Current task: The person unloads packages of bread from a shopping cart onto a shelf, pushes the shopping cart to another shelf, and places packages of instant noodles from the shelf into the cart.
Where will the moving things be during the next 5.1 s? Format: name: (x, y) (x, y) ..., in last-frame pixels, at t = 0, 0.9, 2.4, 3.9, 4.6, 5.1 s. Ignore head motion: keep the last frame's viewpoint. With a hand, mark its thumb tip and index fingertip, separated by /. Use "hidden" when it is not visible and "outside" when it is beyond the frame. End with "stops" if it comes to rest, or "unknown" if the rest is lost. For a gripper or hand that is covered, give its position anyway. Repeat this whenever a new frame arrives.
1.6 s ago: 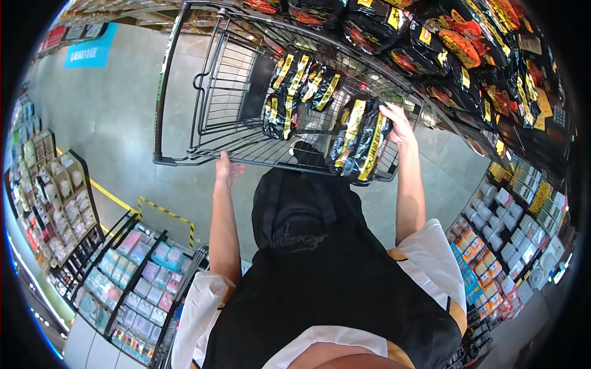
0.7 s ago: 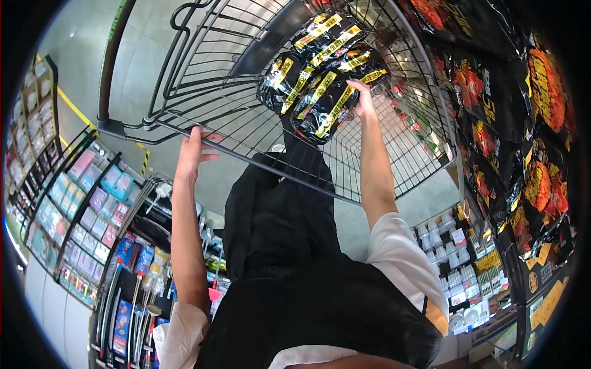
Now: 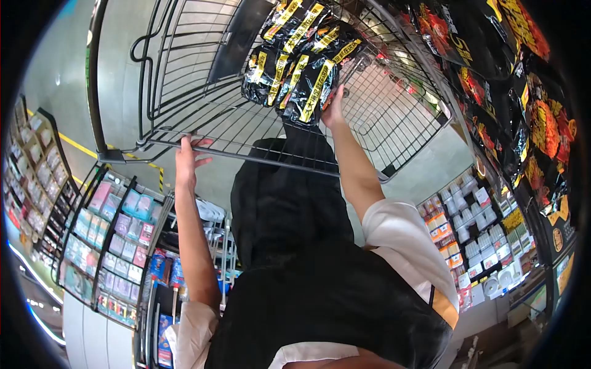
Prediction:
black and yellow noodle multipack: (336, 43) (336, 43) (336, 43) (326, 44) (326, 49) (324, 50)
metal wire shopping cart: (282, 81) (276, 79) (275, 81) (258, 92) (264, 94) (269, 92)
right hand: (343, 84)/(319, 83) (331, 77)/(326, 77) (294, 96)/(325, 95) (334, 42)/(339, 51) (334, 49)/(338, 57) (336, 57)/(337, 66)

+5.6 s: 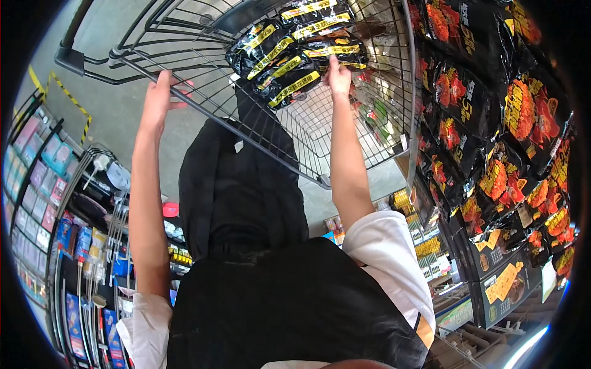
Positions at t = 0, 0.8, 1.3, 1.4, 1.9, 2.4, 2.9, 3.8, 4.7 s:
black and yellow noodle multipack: (288, 81) (291, 78) (294, 85) (299, 85) (329, 122) (348, 112) (341, 109) (329, 110) (329, 110)
black and yellow noodle multipack: (334, 54) (342, 58) (342, 58) (342, 58) (342, 58) (342, 58) (342, 58) (339, 68) (365, 96)
metal wire shopping cart: (282, 69) (283, 57) (293, 51) (295, 51) (299, 56) (300, 53) (293, 51) (289, 51) (282, 73)
left hand: (169, 69)/(180, 79) (173, 71)/(184, 78) (169, 71)/(178, 76) (169, 70)/(179, 77) (170, 70)/(179, 77) (170, 71)/(178, 78) (173, 70)/(180, 74) (164, 64)/(170, 60) (164, 63)/(170, 60)
right hand: (332, 57)/(328, 73) (262, 93)/(275, 99) (275, 107)/(276, 106) (279, 111)/(281, 110) (333, 157)/(336, 158) (339, 133)/(341, 132) (320, 119)/(326, 123) (336, 84)/(331, 94) (381, 116)/(371, 125)

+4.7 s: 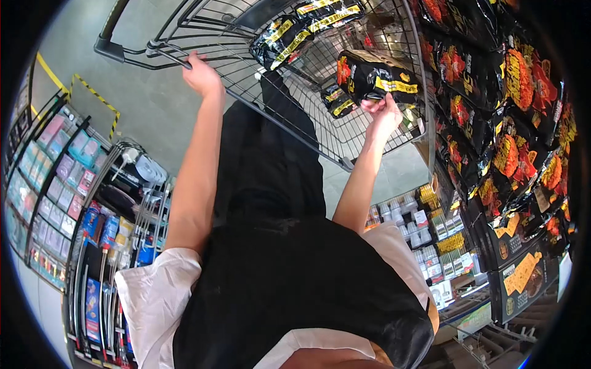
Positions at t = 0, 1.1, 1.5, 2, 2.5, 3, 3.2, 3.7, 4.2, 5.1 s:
black and yellow noodle multipack: (377, 78) (371, 120) stops
metal wire shopping cart: (300, 60) (306, 63) (305, 55) (309, 48) (320, 36) (316, 46) (318, 52) (309, 60) (315, 53) (331, 47)
left hand: (195, 54)/(200, 53) (193, 55)/(198, 50) (194, 52)/(199, 52) (207, 67)/(205, 54) (80, 6)/outside outside outside outside outside outside
right hand: (392, 95)/(383, 104) (375, 142)/(370, 153) (351, 139)/(351, 145) (316, 130)/(320, 134) (266, 122)/(282, 115) (269, 125)/(281, 120) (269, 126)/(282, 118) (271, 125)/(279, 119) (270, 121)/(280, 117) (276, 71)/(282, 74)

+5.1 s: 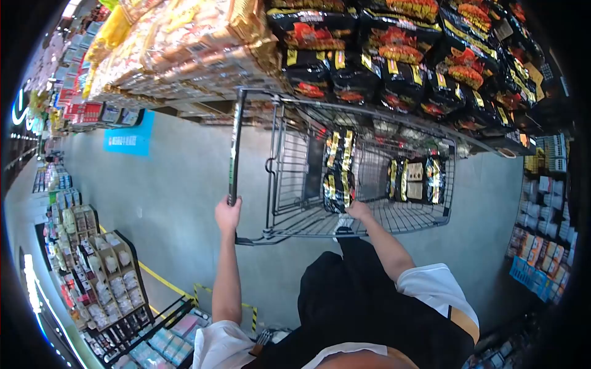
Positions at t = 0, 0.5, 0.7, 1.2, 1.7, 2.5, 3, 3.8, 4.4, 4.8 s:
black and yellow noodle multipack: (340, 149) (340, 149) (340, 149) (340, 149) (341, 150) (357, 145) (351, 146) stops
metal wire shopping cart: (351, 171) (344, 172) (343, 173) (342, 173) (330, 172) (330, 175) (325, 184) (334, 180) (331, 182) (325, 187)
right hand: (347, 209)/(352, 208) (335, 203)/(349, 201) (335, 207)/(344, 204) (338, 198)/(344, 202) (345, 152)/(353, 151) (360, 156)/(359, 159) (346, 155)/(343, 157) (333, 201)/(344, 200) (339, 196)/(343, 196) (340, 197)/(344, 197)

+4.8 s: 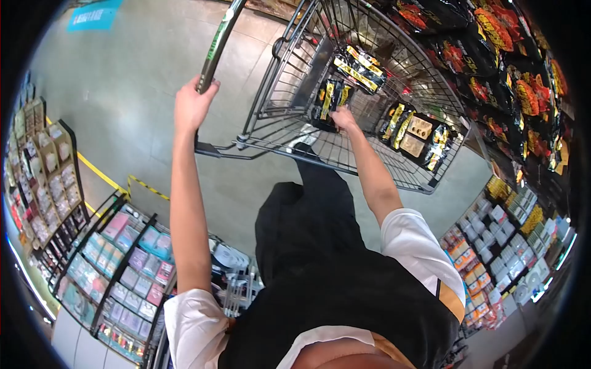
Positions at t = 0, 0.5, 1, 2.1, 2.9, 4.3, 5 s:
black and yellow noodle multipack: (427, 141) (427, 141) (427, 141) (430, 148) (420, 145) (328, 118) (332, 116)
black and yellow noodle multipack: (331, 103) (344, 95) (350, 94) stops
metal wire shopping cart: (344, 97) (345, 95) (350, 93) (347, 95) (356, 93) (350, 93) (351, 95)
left hand: (216, 83)/(210, 83) (217, 81)/(208, 84) (220, 75)/(216, 75) (221, 74)/(220, 78) stops
right hand: (330, 114)/(334, 116) (357, 96)/(358, 93) (360, 114)/(362, 111) (428, 172)/(435, 174) (425, 155)/(425, 161) (329, 129)/(326, 127) (334, 136)/(345, 124)

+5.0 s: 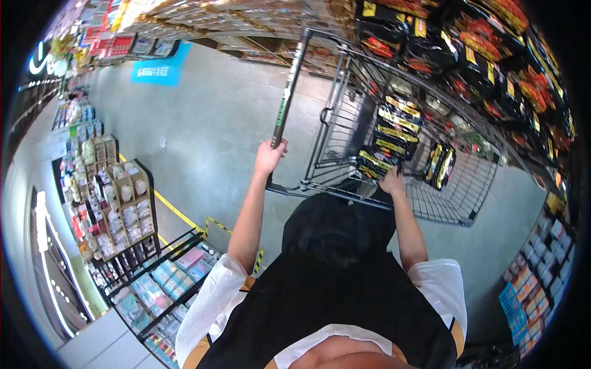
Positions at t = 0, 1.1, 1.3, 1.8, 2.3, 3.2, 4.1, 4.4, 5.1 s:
left hand: (284, 143)/(286, 144) (312, 173)/(294, 159) (370, 210)/(365, 193) (461, 306)/(479, 291) unknown
right hand: (381, 181)/(390, 169) (401, 198)/(402, 197) (427, 213)/(427, 211) (505, 280)/(506, 273) unknown

